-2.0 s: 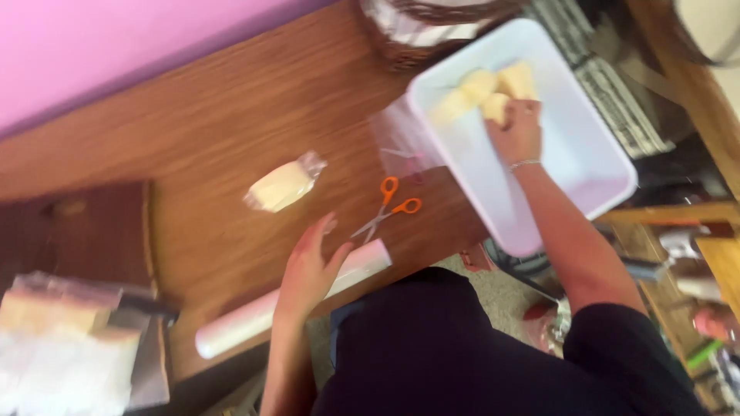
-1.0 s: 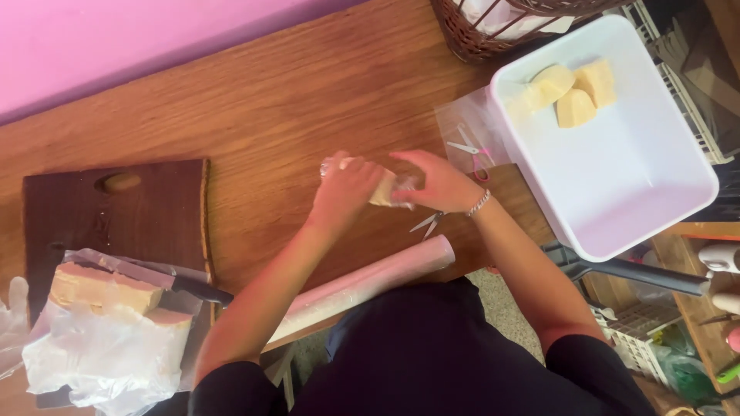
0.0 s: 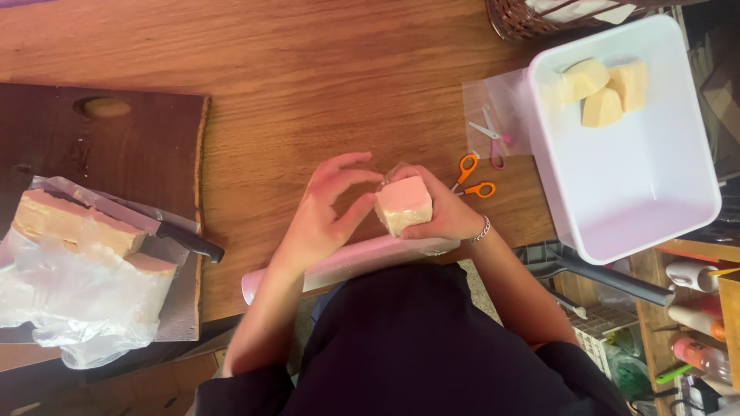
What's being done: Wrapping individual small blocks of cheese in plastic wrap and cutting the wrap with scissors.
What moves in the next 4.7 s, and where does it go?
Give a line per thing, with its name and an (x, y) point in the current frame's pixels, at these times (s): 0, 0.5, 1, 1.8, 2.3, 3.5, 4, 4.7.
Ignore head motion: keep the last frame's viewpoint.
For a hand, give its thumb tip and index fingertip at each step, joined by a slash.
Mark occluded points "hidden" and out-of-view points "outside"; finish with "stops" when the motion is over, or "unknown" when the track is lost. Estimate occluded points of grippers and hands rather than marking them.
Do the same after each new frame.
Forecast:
small cheese block in plastic wrap: (404, 205) (402, 211) (405, 213) (404, 205) (402, 210) (394, 201) (394, 199) (388, 206)
left hand: (373, 199)/(380, 180) (376, 200)/(385, 201) (363, 191)/(371, 194) (400, 205)/(387, 204) (399, 206)/(389, 208) (381, 183)/(375, 182) (374, 200)/(370, 194) (376, 194)/(377, 186)
right hand: (396, 238)/(390, 181) (398, 247)/(388, 193) (406, 226)/(388, 183) (394, 227)/(395, 181) (392, 238)/(388, 181) (392, 218)/(389, 178) (387, 225)/(388, 180) (383, 230)/(383, 184)

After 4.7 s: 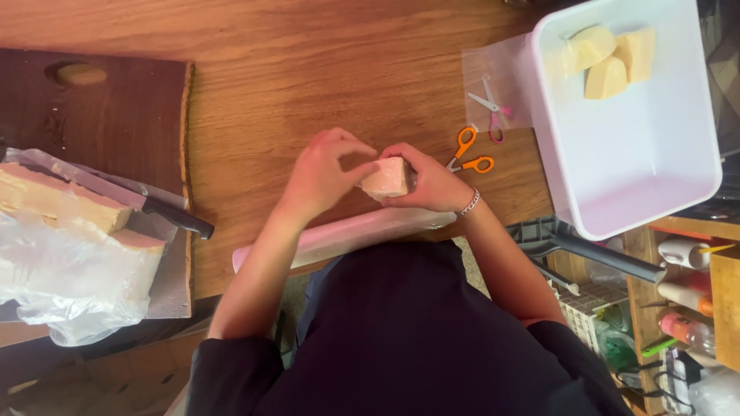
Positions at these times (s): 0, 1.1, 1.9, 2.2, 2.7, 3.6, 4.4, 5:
small cheese block in plastic wrap: (386, 178) (392, 172) (390, 185) (393, 186) (380, 210) (382, 203) (396, 227) (409, 216)
left hand: (373, 167)/(374, 158) (372, 198)/(374, 175) (389, 202)/(379, 177) (391, 191)/(382, 190) (388, 187)/(379, 187) (378, 198)/(371, 198) (397, 206)/(391, 200) (381, 216)/(380, 208)
right hand: (381, 205)/(380, 157) (384, 197)/(384, 163) (385, 204)/(383, 171) (379, 205)/(374, 173) (371, 220)/(379, 201) (382, 228)/(372, 147) (405, 251)/(384, 217) (399, 247)/(404, 212)

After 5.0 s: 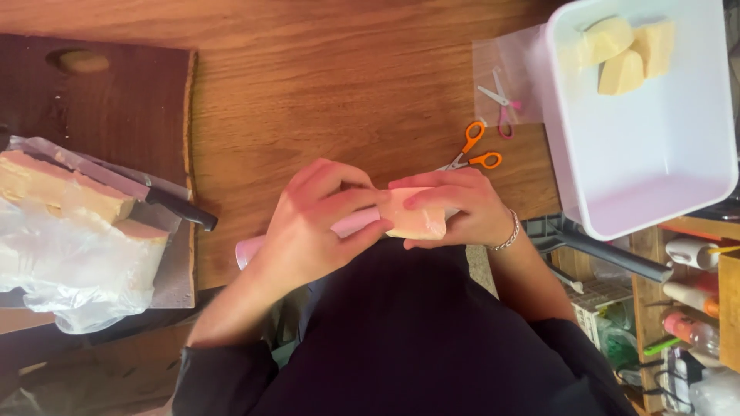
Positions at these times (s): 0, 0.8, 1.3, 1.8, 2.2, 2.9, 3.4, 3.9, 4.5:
small cheese block in plastic wrap: (413, 214) (409, 213) (412, 215) (403, 204) (415, 211) (411, 200) (406, 213) (397, 203) (409, 166)
left hand: (384, 214)/(383, 205) (388, 193)/(382, 198) (408, 201)/(410, 155) (390, 170)/(390, 139) (412, 213)/(408, 212) (414, 195)/(413, 195) (423, 201)/(419, 195) (401, 141)/(411, 141) (436, 212)/(377, 114)
right hand: (402, 245)/(408, 209) (399, 241)/(401, 207) (402, 245)/(403, 206) (398, 234)/(398, 197) (393, 236)/(395, 188) (396, 237)/(393, 155) (401, 246)/(397, 141) (398, 229)/(390, 190) (405, 183)/(405, 143)

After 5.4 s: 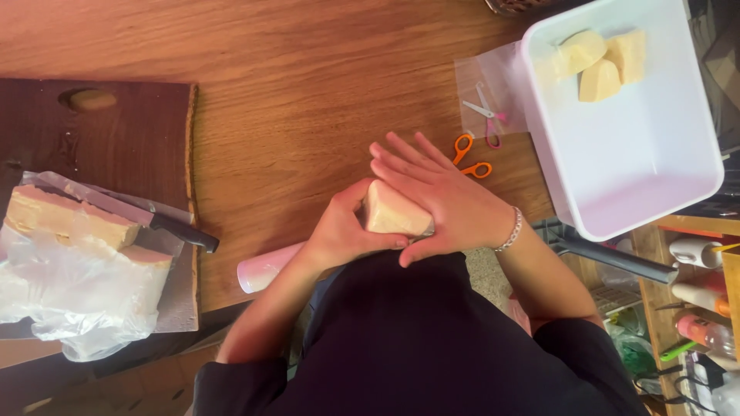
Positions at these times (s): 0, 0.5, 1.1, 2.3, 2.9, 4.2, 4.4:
small cheese block in plastic wrap: (397, 211) (389, 225) (398, 211) (404, 180) (410, 179) (388, 204) (385, 202)
left hand: (410, 246)/(396, 193) (400, 241)/(399, 202) (407, 191)/(391, 160) (430, 188)/(401, 149) (409, 188)/(407, 181) (401, 174)/(399, 170) (392, 168)/(389, 166)
right hand: (400, 274)/(370, 166) (400, 272)/(386, 185) (393, 178)/(381, 151) (415, 154)/(402, 154) (418, 151)/(417, 163) (365, 243)/(360, 176) (361, 229)/(364, 169)

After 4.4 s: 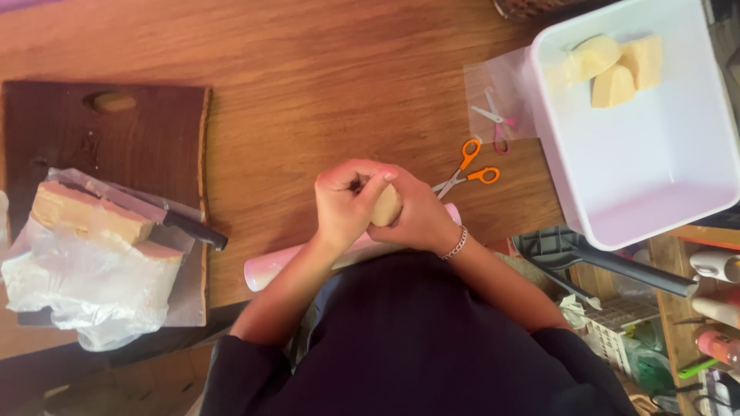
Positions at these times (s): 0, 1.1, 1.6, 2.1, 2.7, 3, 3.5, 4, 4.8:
small cheese block in plastic wrap: (386, 205) (377, 184) (381, 191) (382, 194) (365, 160) (367, 160) (367, 164) (371, 176) (366, 188)
left hand: (394, 171)/(390, 168) (367, 159)/(386, 156) (372, 163)/(377, 160) (367, 178)/(383, 162) (340, 152)/(342, 132) (399, 165)/(370, 124) (399, 161)/(380, 138) (396, 186)/(361, 151) (333, 197)/(355, 155)
right hand: (363, 231)/(367, 171) (366, 196)/(368, 168) (381, 203)/(379, 178) (381, 217)/(369, 175) (383, 154)/(384, 132) (406, 129)/(396, 123) (407, 144)/(400, 136) (386, 184)/(385, 190) (380, 253)/(404, 187)

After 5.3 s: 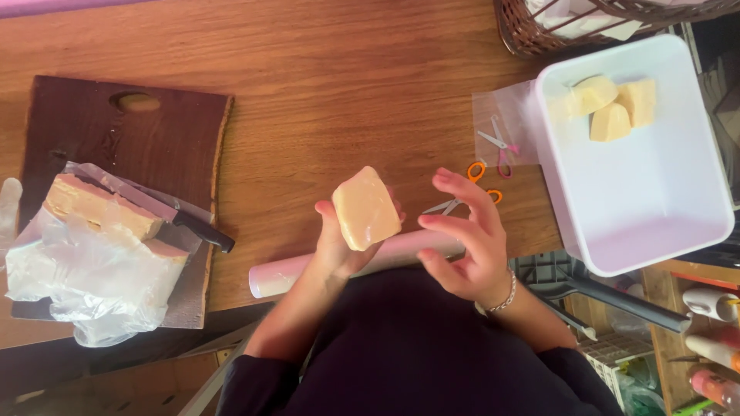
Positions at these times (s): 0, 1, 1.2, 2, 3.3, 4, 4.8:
small cheese block in plastic wrap: (367, 209) (406, 210) (408, 209) (439, 176) (366, 171) (369, 183) (369, 183)
orange-handled scissors: (475, 188) (475, 188) (475, 188) (475, 188) (456, 199) (469, 205) (469, 203)
roll of plastic wrap: (358, 259) (358, 259) (358, 259) (358, 259) (358, 259) (359, 258) (358, 240)
left hand: (317, 199)/(379, 182) (381, 217)/(377, 214) (373, 211)/(373, 219) (412, 208)/(432, 188) (370, 199)/(387, 169) (411, 259)/(406, 242) (403, 247)/(404, 225)
right hand: (421, 250)/(421, 219) (405, 230)/(403, 201) (404, 226)/(402, 200) (426, 202)/(444, 169) (468, 195)/(449, 180) (492, 214)/(487, 198) (485, 223)/(484, 208)

